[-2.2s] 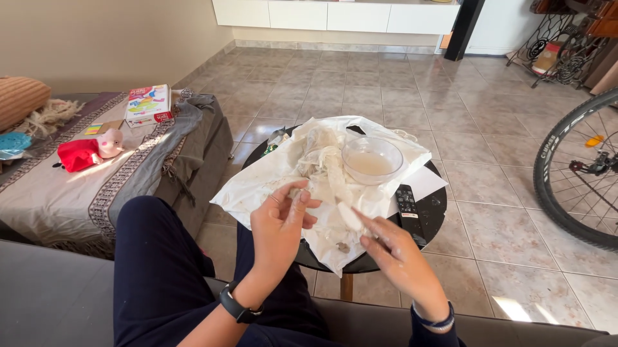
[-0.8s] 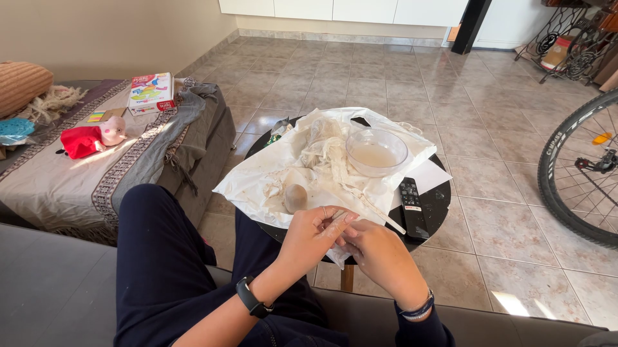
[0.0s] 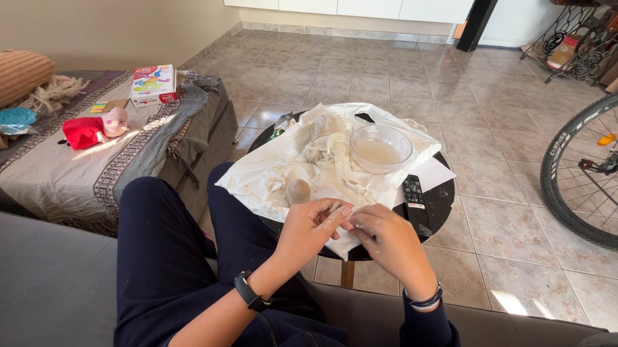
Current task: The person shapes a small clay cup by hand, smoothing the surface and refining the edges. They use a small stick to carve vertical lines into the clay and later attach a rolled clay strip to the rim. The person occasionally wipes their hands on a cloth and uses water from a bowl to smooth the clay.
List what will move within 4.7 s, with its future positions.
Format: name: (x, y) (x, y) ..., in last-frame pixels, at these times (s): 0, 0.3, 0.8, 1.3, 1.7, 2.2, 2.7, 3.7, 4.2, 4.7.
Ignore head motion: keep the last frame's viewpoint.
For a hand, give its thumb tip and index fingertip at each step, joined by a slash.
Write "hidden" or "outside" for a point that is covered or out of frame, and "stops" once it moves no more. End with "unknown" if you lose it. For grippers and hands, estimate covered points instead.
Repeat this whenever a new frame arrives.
clay strip: (346, 217) (347, 217) (350, 217) (346, 226) (340, 225) (381, 211) (369, 213) hidden hidden hidden
left hand: (349, 210)/(351, 209) (346, 209)/(348, 207) (355, 232)/(347, 222) (344, 236)/(329, 229) (353, 239)/(327, 210) (345, 211)/(327, 202) (336, 206)/(325, 204) (320, 230)/(290, 178) (414, 278)/(399, 214) (364, 235)/(312, 175)
right hand: (355, 234)/(351, 227) (369, 212)/(363, 202) (356, 219)/(353, 209) (338, 233)/(338, 214) (347, 230)/(337, 217) (387, 203)/(369, 199) (375, 211)/(359, 200) (358, 246)/(335, 201) (417, 252)/(384, 194) (404, 297)/(368, 214)

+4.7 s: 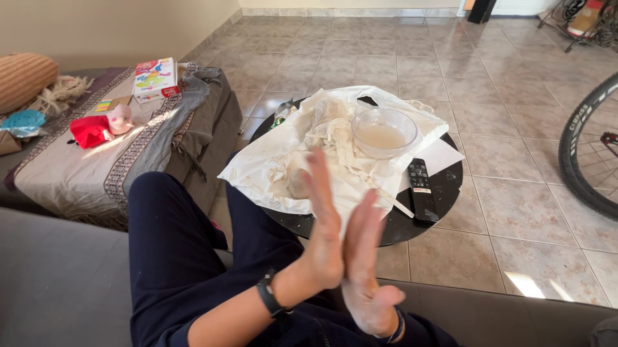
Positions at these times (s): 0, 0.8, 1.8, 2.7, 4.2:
left hand: (356, 227)/(303, 167) (357, 267)/(353, 180) (372, 249)/(338, 183) (332, 213)/(303, 151) (363, 214)/(315, 144)
right hand: (397, 289)/(363, 205) (419, 233)/(414, 177) (402, 235)/(359, 191) (359, 228)/(332, 185) (401, 190)/(371, 156)

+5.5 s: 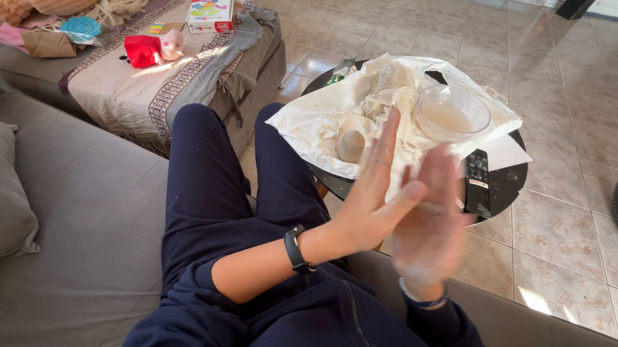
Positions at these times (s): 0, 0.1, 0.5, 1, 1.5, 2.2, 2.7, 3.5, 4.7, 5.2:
clay strip: (432, 207) (429, 207) (419, 208) (428, 197) (430, 198) (472, 202) (509, 205) hidden (342, 211) hidden
left hand: (430, 198)/(389, 114) (409, 189)/(393, 120) (378, 169)/(381, 118) (383, 172)/(384, 120) (458, 282)/(496, 258) (439, 281)/(459, 267) (442, 250)/(459, 241) (422, 253)/(428, 172) (312, 132)/(328, 85) (419, 218)/(417, 153)
right hand: (471, 214)/(455, 156) (410, 213)/(413, 168) (450, 196)/(443, 153) (502, 197)/(437, 145) (496, 241)/(440, 148) (480, 253)/(481, 143) (441, 264)/(561, 174) (423, 255)/(427, 168) (393, 251)/(349, 177) (450, 216)/(434, 157)

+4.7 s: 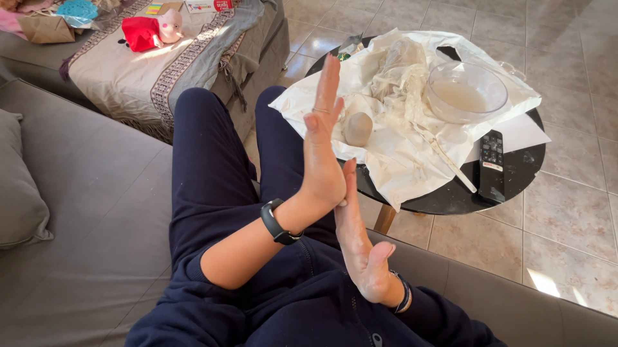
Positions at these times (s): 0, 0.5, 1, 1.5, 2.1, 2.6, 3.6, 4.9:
clay strip: (343, 202) hidden hidden hidden (354, 193) (423, 183) (422, 169) (422, 162)
left hand: (309, 119)/(327, 68) (425, 208)/(423, 139) (445, 232)/(460, 173) (433, 215)/(427, 145) (322, 128)/(355, 100) (412, 188)/(422, 124) (416, 177)/(418, 165) (409, 167)/(410, 154)
right hand: (397, 244)/(351, 166) (458, 206)/(441, 143) (473, 200)/(457, 137) (432, 196)/(403, 157) (349, 201)/(340, 165) (431, 175)/(415, 152) (434, 178)/(439, 168) (436, 170)/(445, 158)

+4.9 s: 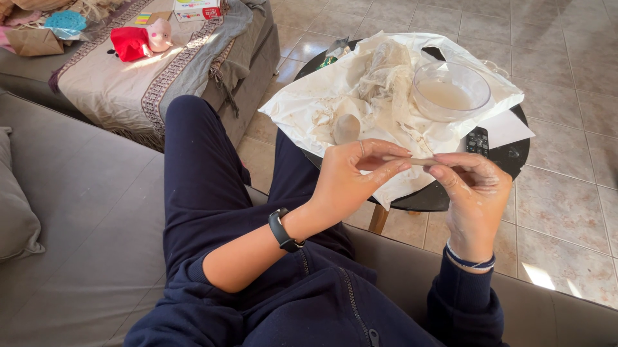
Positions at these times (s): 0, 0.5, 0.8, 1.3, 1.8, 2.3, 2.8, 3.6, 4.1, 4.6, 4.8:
clay strip: (417, 161) (406, 153) (403, 157) (413, 166) (446, 213) hidden hidden hidden hidden hidden hidden
left hand: (404, 166)/(405, 153) (398, 159)/(403, 136) (396, 161)/(399, 127) (411, 174)/(415, 154) (438, 220)/(456, 183) (376, 172)/(376, 105) (292, 124)/(328, 81) (425, 249)/(458, 194) (336, 155)/(339, 98) (285, 120)/(313, 75) (359, 150)/(366, 102)
right hand: (432, 169)/(441, 157) (506, 155)/(465, 150) (492, 151)/(454, 147) (459, 173)/(466, 131) (525, 211)/(541, 154) (413, 226)/(380, 160) (396, 229)/(334, 169) (539, 193)/(532, 130) (372, 220)/(354, 157) (362, 218)/(333, 167) (395, 203)/(387, 145)

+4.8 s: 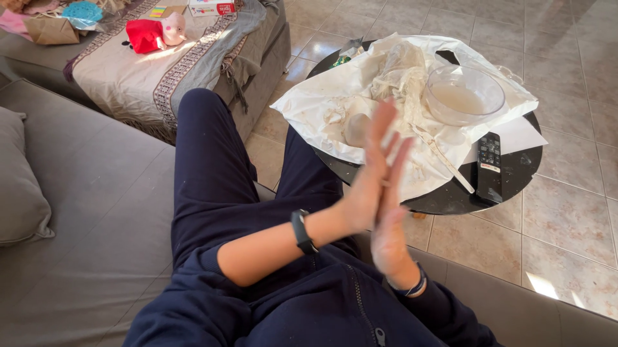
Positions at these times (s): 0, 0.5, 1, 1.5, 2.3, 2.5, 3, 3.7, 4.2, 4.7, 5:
small clay cup: (356, 130) (356, 130) (356, 130) (356, 130) (362, 128) (362, 130) (417, 160) (415, 177) (419, 180) (417, 180) (414, 179)
clay strip: hidden (469, 196) (440, 201) (399, 155) (449, 142) (456, 152) (500, 237) (473, 166) (468, 167) (469, 168) (463, 170)
left hand: (370, 151)/(378, 104) (444, 223)/(464, 188) (431, 210)/(439, 196) (402, 153)/(397, 138) (368, 146)/(363, 100) (369, 147)/(370, 111) (409, 182)/(416, 131) (412, 173)/(417, 157) (421, 181)/(426, 164) (414, 171)/(424, 165) (419, 178)/(422, 164)
right hand: (405, 205)/(397, 148) (531, 171)/(547, 129) (492, 149)/(435, 137) (413, 161)/(401, 148) (462, 152)/(454, 129) (484, 161)/(460, 140) (503, 246)/(498, 219) (469, 170)/(475, 163) (470, 168)/(473, 162) (475, 169)/(476, 163) (463, 170)/(464, 166)

